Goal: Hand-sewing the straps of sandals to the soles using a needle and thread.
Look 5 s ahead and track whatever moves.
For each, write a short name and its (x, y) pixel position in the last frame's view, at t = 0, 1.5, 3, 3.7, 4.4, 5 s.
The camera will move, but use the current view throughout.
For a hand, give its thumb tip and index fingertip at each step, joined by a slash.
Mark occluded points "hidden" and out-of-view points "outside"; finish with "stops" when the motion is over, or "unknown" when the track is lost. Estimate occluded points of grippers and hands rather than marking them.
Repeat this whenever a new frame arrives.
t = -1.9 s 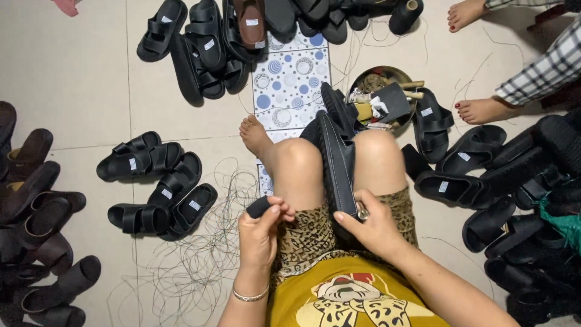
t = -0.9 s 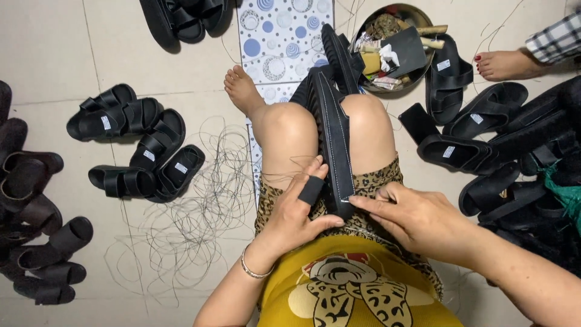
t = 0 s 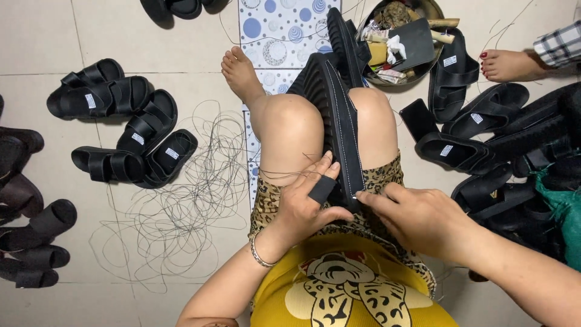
black sandal with white stitching and ridged sole: (340, 136) (332, 150) stops
wooden-handled sewing awl: (386, 197) (392, 244) (392, 244) (392, 244) (392, 244) (363, 206)
length of dark sewing thread: (289, 169) (306, 204) hidden (276, 241) (322, 232) (315, 196)
left hand: (358, 216)/(340, 163) (209, 230)/(207, 218) (209, 242)/(216, 220) (265, 236)/(269, 213) (318, 245)/(309, 255) (310, 194)/(305, 206)
right hand: (382, 209)/(365, 198) (413, 171)/(392, 176) (247, 205)/(190, 147) (284, 249)/(266, 205) (336, 231)/(333, 232) (360, 204)/(359, 178)

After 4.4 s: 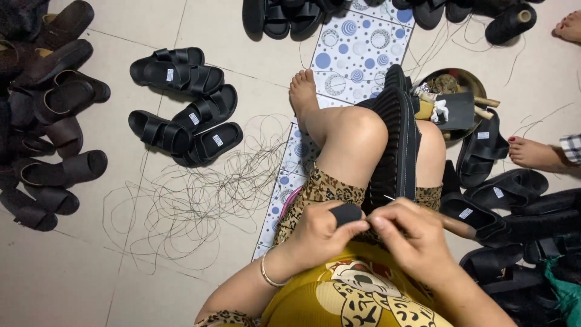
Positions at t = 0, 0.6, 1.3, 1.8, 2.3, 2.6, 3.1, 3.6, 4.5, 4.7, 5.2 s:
black sandal with white stitching and ridged sole: (397, 150) (397, 150) (397, 150) (397, 150) (397, 150) (397, 150) (392, 143) (394, 137) (395, 146) stops
wooden-handled sewing awl: (449, 223) (413, 201) (457, 232) (427, 215) (437, 210) (442, 208) (439, 191) (406, 189) (460, 209) (453, 194) hidden
length of dark sewing thread: (367, 218) (360, 190) (402, 209) (340, 181) (400, 210) (347, 178) hidden hidden (412, 203) (392, 201) (395, 204)
left hand: (364, 225)/(352, 233) (358, 186)/(347, 198) (324, 172)/(319, 186) (291, 171)/(293, 153) (227, 128)/(232, 122) (330, 170)/(321, 130) (375, 217)/(379, 157) (379, 217)/(377, 149) (327, 151)/(323, 132) (382, 229)/(386, 209) (359, 224)/(352, 236)
right hand: (378, 223)/(373, 224) (396, 211)/(400, 189) (420, 236)/(417, 230) (382, 214)/(382, 217) outside (408, 224)/(390, 198) (414, 216)/(392, 198) (385, 204)/(382, 201) (421, 231)/(434, 227) (407, 209)/(404, 212) (367, 206)/(363, 205)

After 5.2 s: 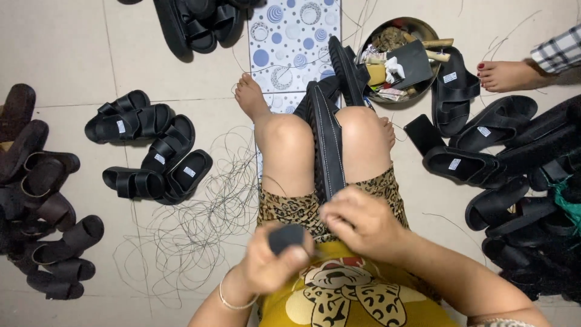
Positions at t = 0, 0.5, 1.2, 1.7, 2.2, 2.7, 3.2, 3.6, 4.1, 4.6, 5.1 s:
black sandal with white stitching and ridged sole: (327, 150) (327, 150) (327, 150) (327, 150) (337, 149) (331, 139) (334, 150) stops
wooden-handled sewing awl: hidden hidden (423, 230) (435, 179) (381, 198) (366, 199) (352, 200) (418, 197) (375, 199) (396, 184) (415, 169)
length of dark sewing thread: (362, 199) (370, 197) (297, 183) (289, 192) (369, 170) (367, 165) (320, 196) (307, 192) (309, 195) (313, 207) (294, 175)
left hand: (306, 254)/(304, 265) (271, 195)/(275, 184) (232, 151)/(240, 140) (220, 151)/(232, 161) (334, 228)/(318, 170) (342, 218)/(310, 154) (318, 203)/(322, 191) (272, 184)/(266, 166) (284, 191)/(281, 175) (309, 231)/(289, 245) (249, 135)/(255, 123)
right hand: (330, 214)/(325, 214) (496, 145)/(500, 136) (388, 291)/(373, 284) (432, 141)/(428, 134) (377, 215)/(353, 200) (344, 201)/(347, 194) (352, 206)/(341, 188) (394, 203)/(396, 204) (366, 191)/(382, 195) (570, 97)/(554, 110) (369, 230)/(370, 228)

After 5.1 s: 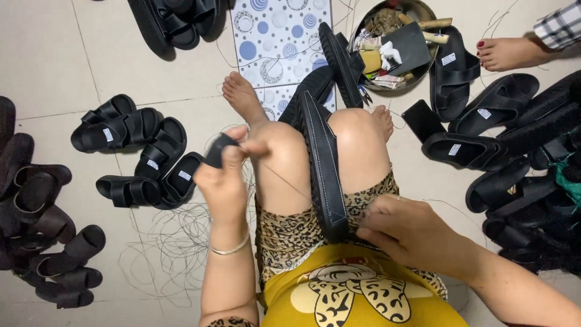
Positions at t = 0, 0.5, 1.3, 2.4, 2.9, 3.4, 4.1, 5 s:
wooden-handled sewing awl: (413, 168) (432, 152) (378, 197) (442, 197) (442, 212) (424, 209) (401, 205) (398, 198)
length of dark sewing thread: (286, 182) (283, 196) (283, 185) (365, 198) (302, 197) (375, 200) (365, 189) (357, 196)
left hand: (237, 144)/(243, 129) (208, 166)/(213, 178) (331, 231)/(315, 172) (285, 197)/(275, 173) (281, 199)/(272, 181) (309, 207)/(310, 194) (314, 205)/(316, 196) (311, 203)/(314, 195)
right hand: (365, 235)/(366, 233) (417, 138)/(424, 110) (391, 220)/(351, 200) (436, 204)/(419, 178) (411, 223)/(414, 229) (399, 289)/(407, 282) (371, 215)/(366, 217) (365, 198)/(383, 194)

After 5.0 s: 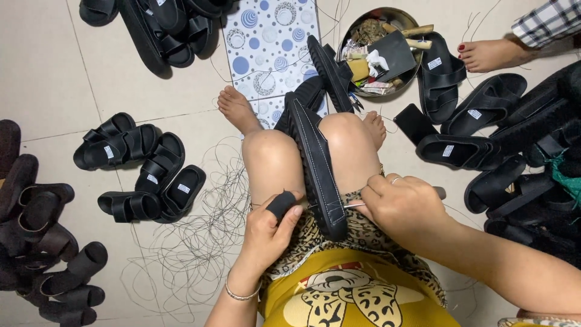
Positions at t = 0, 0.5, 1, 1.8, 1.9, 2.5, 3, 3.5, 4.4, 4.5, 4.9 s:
wooden-handled sewing awl: (386, 200) hidden hidden hidden hidden (366, 199) (343, 198) (364, 199) (382, 227) (397, 205) (438, 141)
length of dark sewing thread: (345, 200) (284, 208) (356, 187) (360, 176) (364, 170) (366, 180) (371, 171) (363, 179) (360, 182) (361, 184) (289, 199)
left hand: (300, 209)/(302, 201) (188, 202)/(185, 189) (320, 242)/(309, 205) (221, 205)/(206, 188) (276, 215)/(262, 180) (326, 240)/(304, 172) (330, 221)/(305, 175) (306, 212)/(306, 198) (295, 214)/(293, 196) (296, 216)/(296, 200) (241, 208)/(246, 203)
right hand: (353, 201)/(371, 196) (571, 103)/(566, 97) (354, 225)/(353, 223) (400, 174)/(388, 144) (378, 210)/(348, 185) (366, 218)/(338, 205) (335, 205)/(333, 191) (387, 210)/(365, 190) (357, 245)/(360, 248) (369, 228)/(363, 222) (467, 119)/(470, 124)

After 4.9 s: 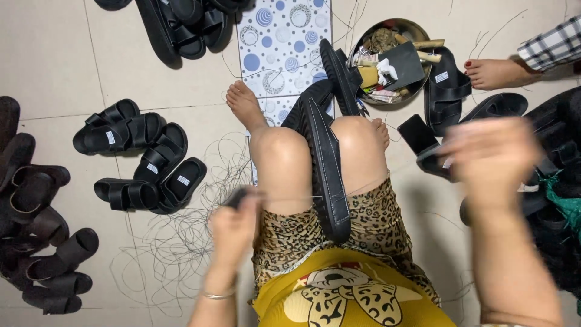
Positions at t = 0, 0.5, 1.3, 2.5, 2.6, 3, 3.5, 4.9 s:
black sandal with white stitching and ridged sole: (327, 169) (327, 169) (327, 169) (320, 172) (320, 165) (329, 173) (339, 198) (340, 187)
wooden-handled sewing awl: (445, 150) (381, 201) hidden hidden hidden (363, 178) (411, 209) (357, 211)
length of dark sewing thread: (295, 197) (361, 155) (362, 169) (292, 195) (287, 197) (287, 197) hidden (314, 212)
left hand: (248, 202)/(253, 197) (322, 243)/(297, 255) (286, 244)/(310, 250) unknown
right hand: (475, 130)/(478, 135) (363, 204)/(353, 176) (384, 150)/(385, 161) (321, 179)/(328, 133) (320, 181)/(326, 134) (340, 186)/(352, 144) (394, 191)/(407, 159) (352, 221)/(343, 203)

